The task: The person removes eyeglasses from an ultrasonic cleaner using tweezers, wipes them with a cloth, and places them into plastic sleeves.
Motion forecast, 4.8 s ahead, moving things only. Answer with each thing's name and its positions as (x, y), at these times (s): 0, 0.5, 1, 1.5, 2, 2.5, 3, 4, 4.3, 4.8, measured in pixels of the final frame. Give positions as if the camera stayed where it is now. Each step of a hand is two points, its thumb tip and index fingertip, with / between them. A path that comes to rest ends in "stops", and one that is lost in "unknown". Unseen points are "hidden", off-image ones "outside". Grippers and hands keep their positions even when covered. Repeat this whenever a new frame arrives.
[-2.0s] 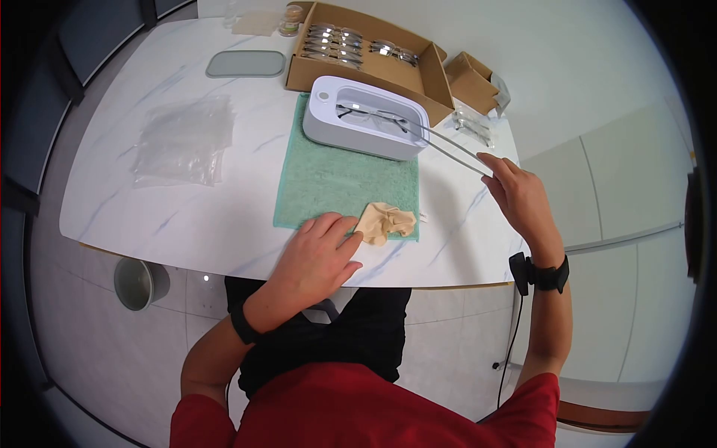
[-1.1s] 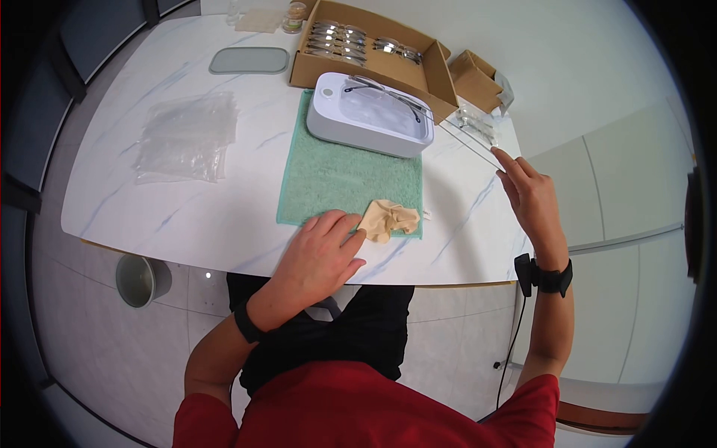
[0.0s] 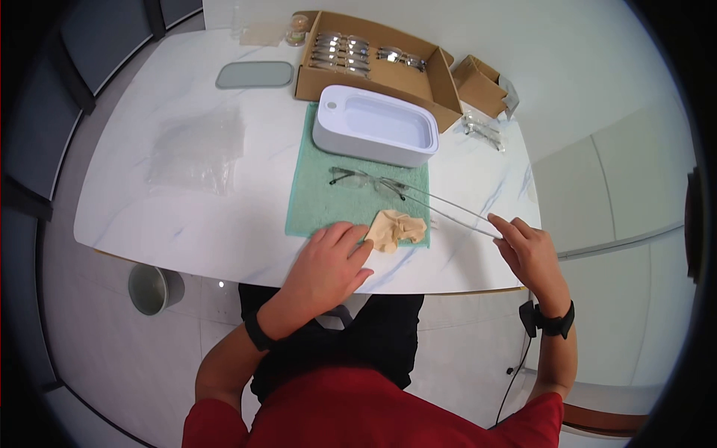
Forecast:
long metal tweezers: (450, 211) (476, 88) (442, 68) (444, 69) (489, 86) (477, 142) (483, 146) (491, 171) stops
dark thin-framed eyeglasses: (400, 59) (400, 59) (400, 59) (404, 58) (423, 52) (391, 119) (385, 128) stops
left hand: (366, 275)/(371, 245) (367, 276)/(371, 246) (367, 275)/(371, 245) (367, 275)/(370, 245) (367, 276)/(370, 245) (368, 276)/(370, 246) (366, 274)/(372, 245) (333, 104)/(317, 116) (331, 105)/(319, 115) (329, 106)/(313, 119)
right hand: (499, 241)/(493, 216) (507, 121)/(506, 104) (471, 85)/(472, 80) (476, 87)/(469, 77) (535, 131)/(529, 106) (520, 171)/(511, 148) (526, 180)/(520, 160) (487, 226)/(488, 211) stops

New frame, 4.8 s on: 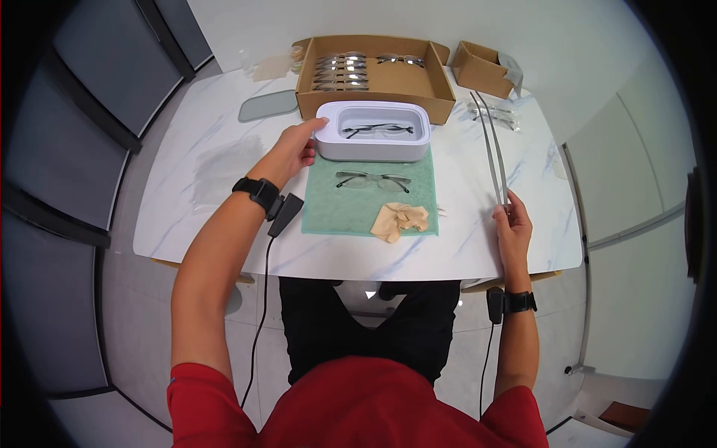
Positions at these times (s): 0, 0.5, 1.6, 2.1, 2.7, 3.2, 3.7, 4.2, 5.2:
long metal tweezers: (494, 148) (486, 165) (478, 164) stops
black half-rim eyeglasses: (373, 181) (373, 181) (375, 180) (379, 189) (386, 187) (394, 185) (403, 196) (399, 213) (398, 211)
beige wiping cloth: (399, 221) (399, 221) (395, 221) (400, 218) (361, 212) (395, 217) (387, 236) (408, 205) (413, 223)
left hand: (325, 121)/(317, 135) (318, 181)/(315, 179) (341, 183)/(341, 170) (346, 196)/(344, 193) (358, 211)/(363, 210) (366, 218)/(373, 221) (364, 221)/(370, 221) (368, 240)/(368, 238) (364, 244)/(366, 240)
right hand: (499, 207)/(503, 190) (498, 202)/(501, 191) (399, 229)/(413, 205) (410, 218)/(413, 207) (377, 217)/(373, 204) (400, 213)/(397, 203) (387, 232)/(378, 223) (409, 218)/(408, 210) (420, 207)/(415, 205)

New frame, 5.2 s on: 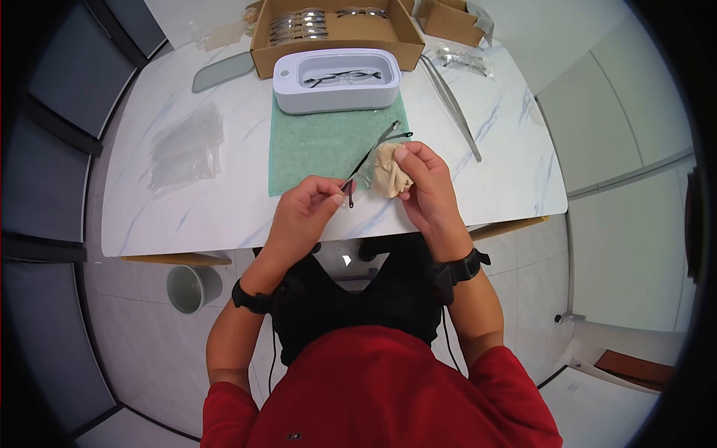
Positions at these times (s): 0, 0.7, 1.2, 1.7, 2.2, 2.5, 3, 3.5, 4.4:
black half-rim eyeglasses: (373, 160) (364, 169) (363, 171) (362, 172) (358, 174) (339, 168) (345, 177) (331, 168) (344, 168)
beige wiping cloth: (391, 170) (380, 172) (373, 177) (406, 164) (389, 162) (349, 224) (363, 169) (334, 204) (373, 130)
left hand: (339, 198)/(342, 194) (356, 176)/(359, 170) (352, 168)/(358, 168) (361, 174)/(359, 177) (337, 161)/(356, 163) (321, 158)/(338, 175) (330, 166)/(355, 172) (319, 162)/(337, 174) (325, 174)/(327, 183)
right hand: (398, 151)/(392, 149) (385, 152)/(380, 151) (374, 164)/(367, 160) (401, 163)/(406, 150) (383, 161)/(387, 153) (349, 234)/(345, 222) (351, 165)/(356, 153) (336, 216)/(334, 204) (386, 140)/(390, 123)

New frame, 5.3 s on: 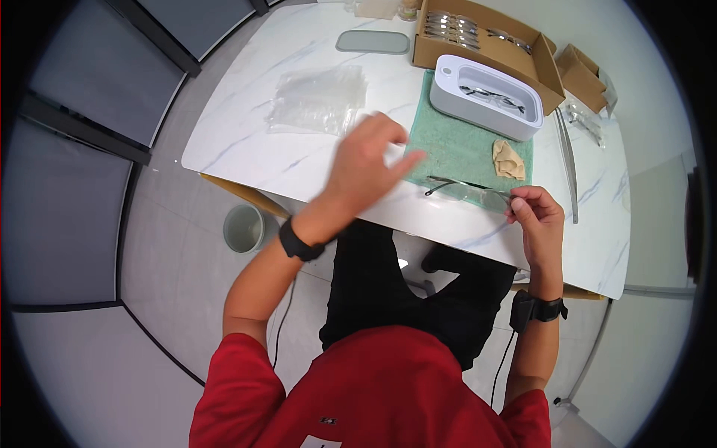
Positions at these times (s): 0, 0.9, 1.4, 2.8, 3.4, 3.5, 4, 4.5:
black half-rim eyeglasses: (469, 192) (471, 191) (470, 192) (429, 167) (429, 169) (429, 168) (432, 170) (419, 163)
clear plastic sleeve: hidden (316, 119) (315, 120) (355, 138) (359, 137) (359, 136) (368, 136) (406, 154)
left hand: (415, 158)/(401, 145) (340, 129)/(327, 127) (328, 124)/(326, 126) (372, 149)/(365, 155) (375, 149)/(371, 156) (375, 148)/(371, 155) (383, 150)/(376, 156) (422, 181)/(417, 181)
right hand: (513, 201)/(511, 192) (510, 201)/(507, 194) (510, 201)/(507, 194) (465, 201)/(473, 186) (467, 204)/(474, 189) (467, 204)/(473, 189) (464, 202)/(470, 190) (439, 191)/(447, 180)

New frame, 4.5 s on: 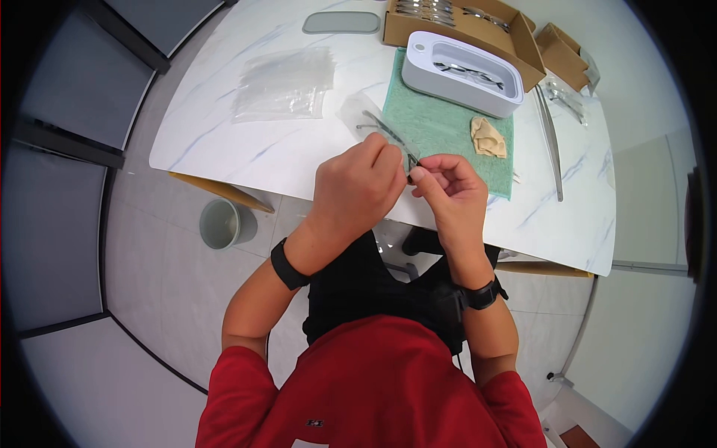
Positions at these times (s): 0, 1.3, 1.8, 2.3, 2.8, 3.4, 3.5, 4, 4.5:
black half-rim eyeglasses: (392, 143) (420, 193) (437, 197) (447, 193) (454, 187) (462, 201) (463, 206) (469, 212) (474, 210)
clear plastic sleeve: (376, 133) (431, 196) (448, 196) (454, 193) (458, 186) (468, 197) (470, 201) (476, 213) (481, 210)
left hand: (395, 162)/(391, 162) (399, 202)/(416, 177) (420, 216)/(420, 201) (419, 206)/(422, 193) (410, 173)/(416, 178) (423, 198)/(429, 189) (424, 202)/(429, 195) (437, 204)/(439, 198) (447, 211)/(447, 202)
right hand: (415, 172)/(423, 160) (459, 204)/(464, 195) (498, 182)/(488, 164) (498, 183)/(495, 175) (511, 179)/(509, 175) (514, 181)/(510, 159) (513, 184)/(506, 167) (508, 213)/(506, 208) (515, 216)/(517, 206)

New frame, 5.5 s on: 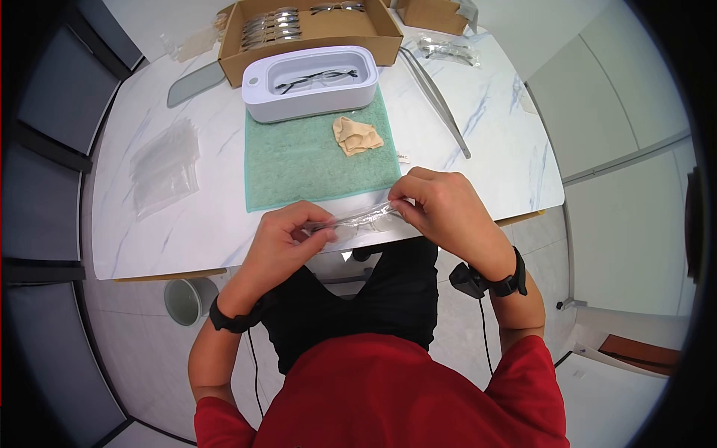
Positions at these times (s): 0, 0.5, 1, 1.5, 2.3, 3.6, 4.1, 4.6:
black half-rim eyeglasses: (353, 222) (354, 223) (356, 225) (357, 225) (357, 229) (365, 232) stops
clear plastic sleeve: (356, 222) (358, 221) (359, 225) (360, 225) (360, 230) (366, 232) stops

